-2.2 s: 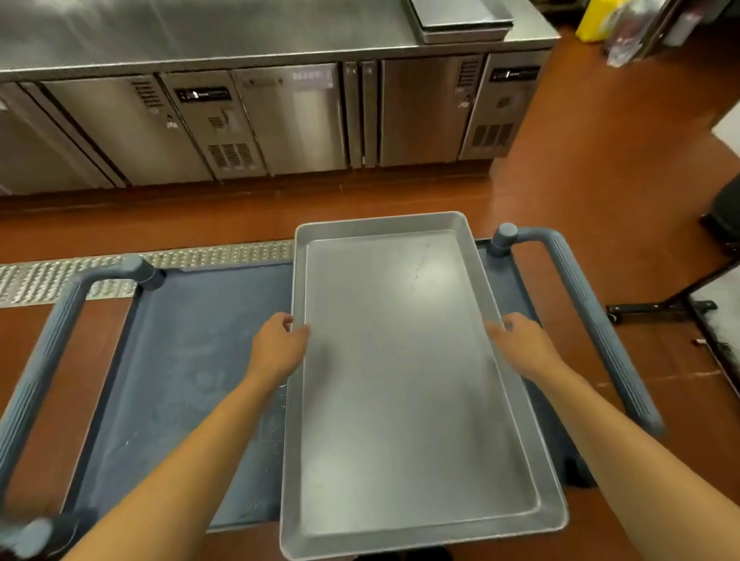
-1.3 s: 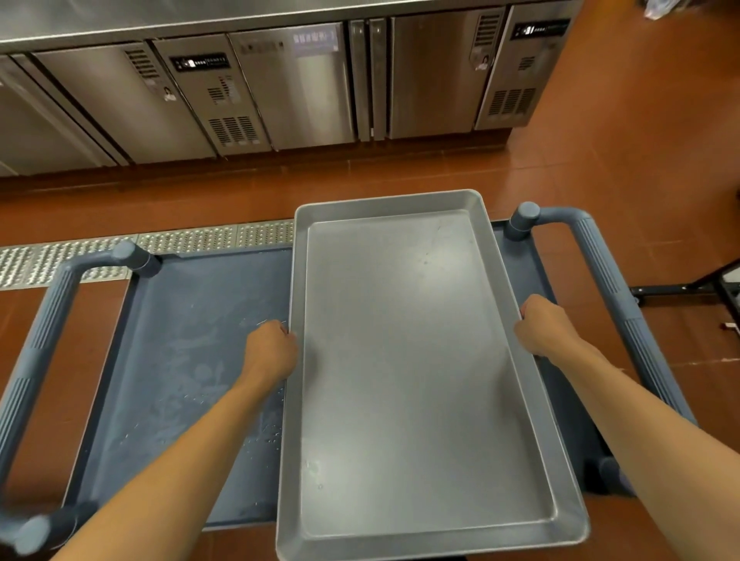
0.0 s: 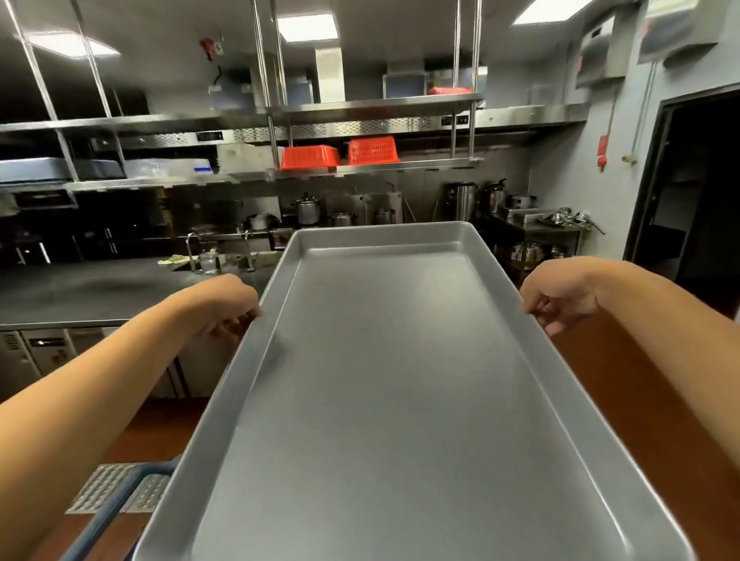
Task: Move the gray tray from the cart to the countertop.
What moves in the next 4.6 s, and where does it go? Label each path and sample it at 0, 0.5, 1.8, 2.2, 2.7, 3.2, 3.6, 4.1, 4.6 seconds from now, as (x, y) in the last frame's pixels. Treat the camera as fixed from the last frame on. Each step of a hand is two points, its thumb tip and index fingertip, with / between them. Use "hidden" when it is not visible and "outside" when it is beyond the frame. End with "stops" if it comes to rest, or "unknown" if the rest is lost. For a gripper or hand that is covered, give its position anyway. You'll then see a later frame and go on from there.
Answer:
gray metal tray: (395, 370) (433, 401) outside outside (634, 332) (566, 316) (531, 299) (483, 285) (465, 281)
left hand: (253, 319)/(249, 326) (273, 348)/(256, 362) (664, 427)/(685, 444) (634, 359)/(646, 367) (540, 295)/(544, 298) (504, 286)/(505, 288) (479, 271)/(480, 274) (438, 262)/(440, 262) (425, 258)/(428, 255)
right hand: (530, 315)/(522, 317) (609, 357)/(602, 371) outside outside outside (643, 278)/(638, 283) (586, 262)/(581, 265) (526, 255)/(523, 258) (505, 256)/(504, 258)

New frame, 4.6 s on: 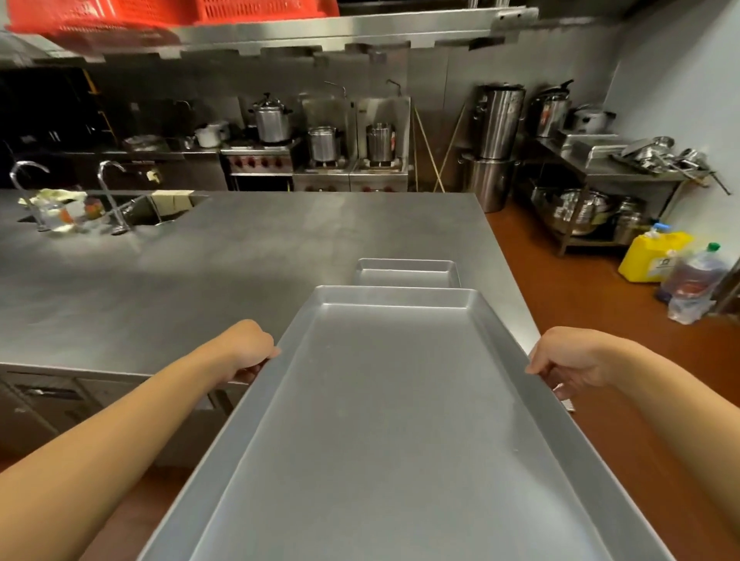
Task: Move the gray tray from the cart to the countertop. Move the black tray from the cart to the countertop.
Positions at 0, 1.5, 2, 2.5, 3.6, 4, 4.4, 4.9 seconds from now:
gray metal tray: (399, 416) (408, 341) (406, 339) (407, 340) (356, 153) (356, 153) (356, 153) hidden
left hand: (267, 357)/(259, 361) (342, 298)/(337, 307) (342, 298)/(337, 305) (342, 304)/(336, 307) outside (238, 17)/(242, 13) (185, 24)/(154, 24) unknown
right hand: (537, 375)/(531, 380) (471, 307)/(468, 311) (468, 308)/(465, 311) (469, 309)/(466, 309) (428, 13)/(424, 2) (358, 37)/(348, 34) (295, 43)/(251, 46) outside

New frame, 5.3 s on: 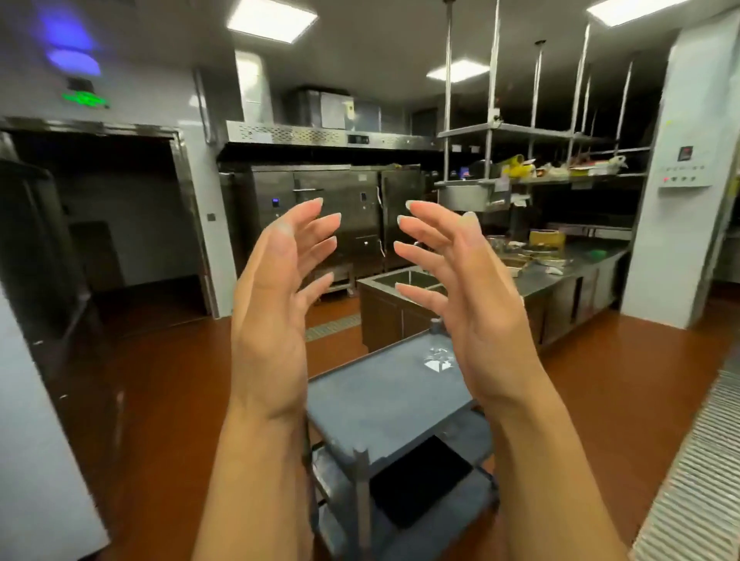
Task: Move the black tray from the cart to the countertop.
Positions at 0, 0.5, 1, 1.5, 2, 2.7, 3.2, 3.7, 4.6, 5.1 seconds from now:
left hand: (302, 228)/(326, 199) (12, 233)/(76, 207) (118, 223)/(139, 204) (127, 219)/(140, 208) (116, 205)/(133, 197) (168, 211)/(179, 206) (217, 210)/(227, 208) (271, 227)/(282, 229) (341, 282)/(345, 288) (361, 332)/(362, 335)
right hand: (461, 223)/(411, 204) (144, 224)/(152, 205) (182, 212)/(176, 203) (185, 217)/(174, 211) (158, 205)/(156, 200) (198, 211)/(198, 207) (246, 211)/(247, 209) (290, 233)/(296, 233) (336, 299)/(341, 304) (337, 334)/(344, 340)

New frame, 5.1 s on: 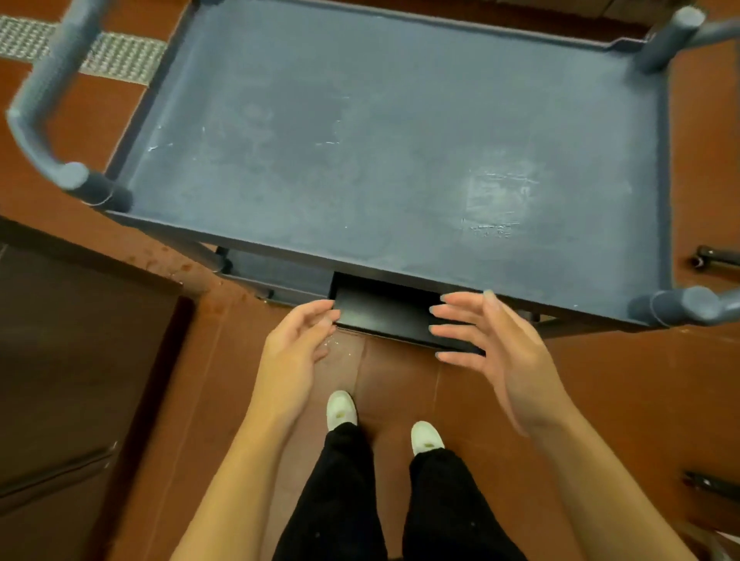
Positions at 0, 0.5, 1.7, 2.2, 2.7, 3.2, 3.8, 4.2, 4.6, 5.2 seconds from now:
black tray: (393, 308) (393, 308) (393, 308) (416, 305) (411, 317) (408, 310) (409, 305) (406, 316) (403, 329) (398, 343)
left hand: (323, 317)/(337, 300) (337, 290)/(347, 286) (325, 293)/(331, 290) (323, 290)/(328, 282) (320, 308)/(329, 323) (332, 268)/(338, 281) (335, 256)/(346, 264) (334, 259)/(340, 282) (326, 280)/(335, 306) (310, 339)/(312, 328)
right hand: (490, 299)/(447, 299) (437, 318)/(424, 315) (501, 326)/(500, 322) (498, 326)/(491, 324) (490, 350)/(486, 349) (493, 305)/(484, 309) (494, 296)/(487, 296) (484, 301)/(478, 306) (482, 328)/(478, 324) (480, 360)/(478, 344)

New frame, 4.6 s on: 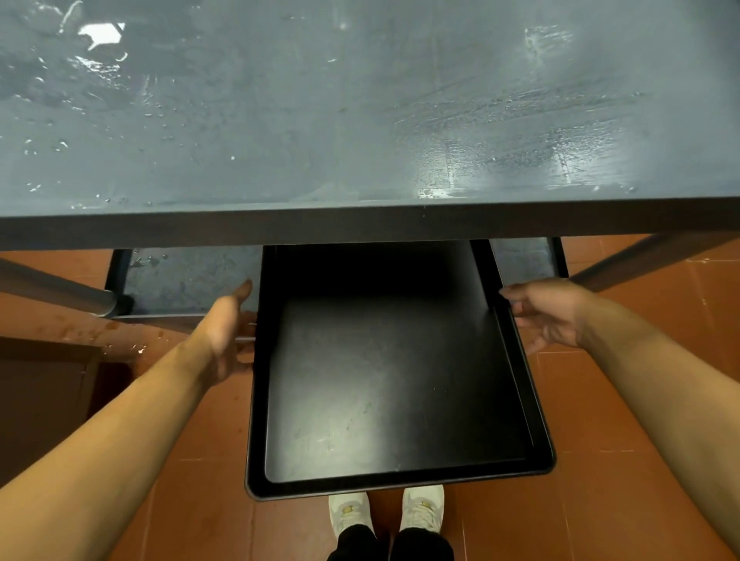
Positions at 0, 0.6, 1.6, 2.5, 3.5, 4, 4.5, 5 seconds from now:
black tray: (387, 326) (385, 348) outside hidden hidden hidden hidden hidden
left hand: (256, 285)/(281, 322) (256, 382)/(256, 363) outside unknown
right hand: (504, 300)/(495, 297) (511, 348)/(502, 326) outside unknown

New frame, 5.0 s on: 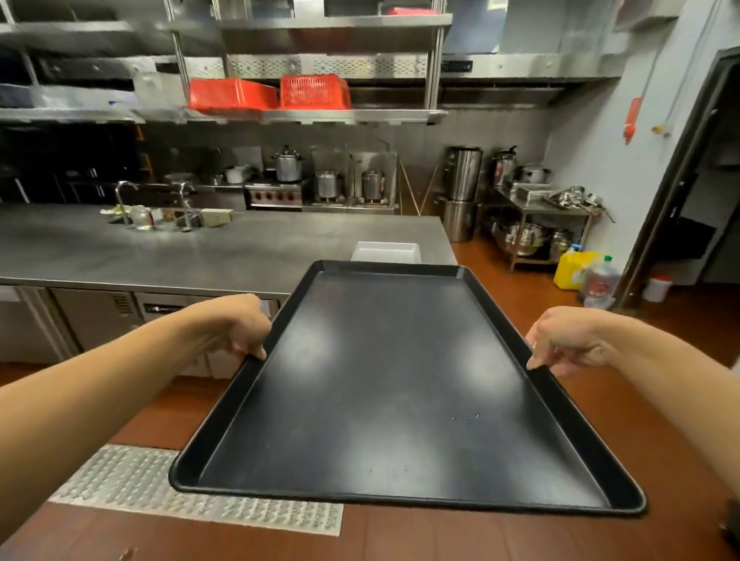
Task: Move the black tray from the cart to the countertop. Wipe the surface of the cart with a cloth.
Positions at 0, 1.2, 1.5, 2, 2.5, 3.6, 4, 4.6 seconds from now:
black tray: (395, 368) (386, 259) (384, 262) (385, 269) (386, 277) (386, 276) (386, 276) (384, 253)
left hand: (277, 342)/(259, 341) (336, 245)/(337, 243) (339, 243)/(341, 241) (345, 253)/(345, 250) (345, 264)/(347, 260) (346, 267)/(347, 265) (347, 268)/(348, 266) (364, 220)/(358, 222)
right hand: (538, 371)/(531, 356) (436, 249)/(433, 241) (426, 251)/(424, 246) (423, 253)/(420, 251) (421, 266)/(421, 266) (422, 266)/(420, 262) (421, 268)/(419, 264) (404, 217)/(411, 227)

